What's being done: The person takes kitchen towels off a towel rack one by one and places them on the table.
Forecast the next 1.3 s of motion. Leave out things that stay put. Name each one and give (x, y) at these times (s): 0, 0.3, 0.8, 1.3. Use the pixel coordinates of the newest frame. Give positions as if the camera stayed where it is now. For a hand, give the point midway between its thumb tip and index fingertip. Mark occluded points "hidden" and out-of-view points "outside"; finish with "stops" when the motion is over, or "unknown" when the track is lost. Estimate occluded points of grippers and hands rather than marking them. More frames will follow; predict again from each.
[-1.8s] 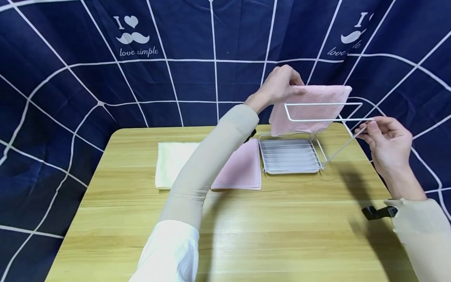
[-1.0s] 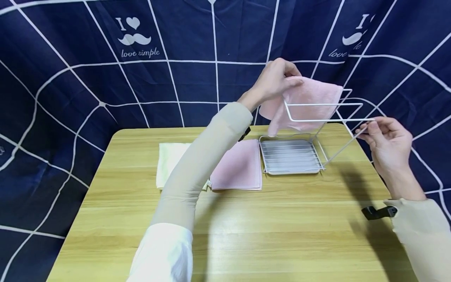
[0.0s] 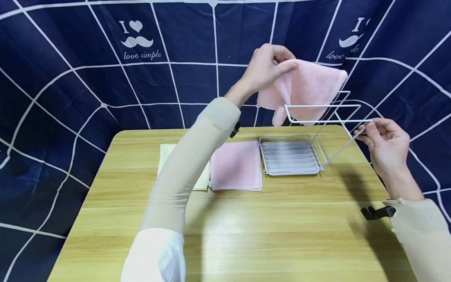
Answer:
pink kitchen towel: (303, 89) (301, 83) (300, 75) hidden
left hand: (305, 61) (302, 54) (294, 45) unknown

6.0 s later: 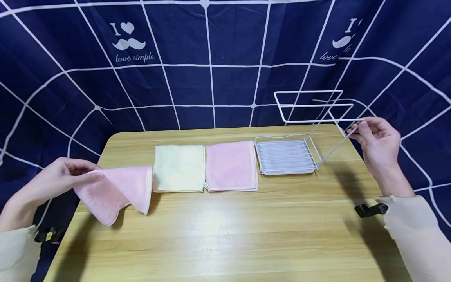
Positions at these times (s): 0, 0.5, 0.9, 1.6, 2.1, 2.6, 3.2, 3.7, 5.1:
pink kitchen towel: (114, 190) (120, 184) (125, 179) (128, 172) (129, 171) (129, 172) (127, 171) (126, 168) (124, 168)
left hand: (104, 176) (110, 169) (115, 160) (121, 150) (127, 148) (126, 151) (112, 156) (112, 150) unknown

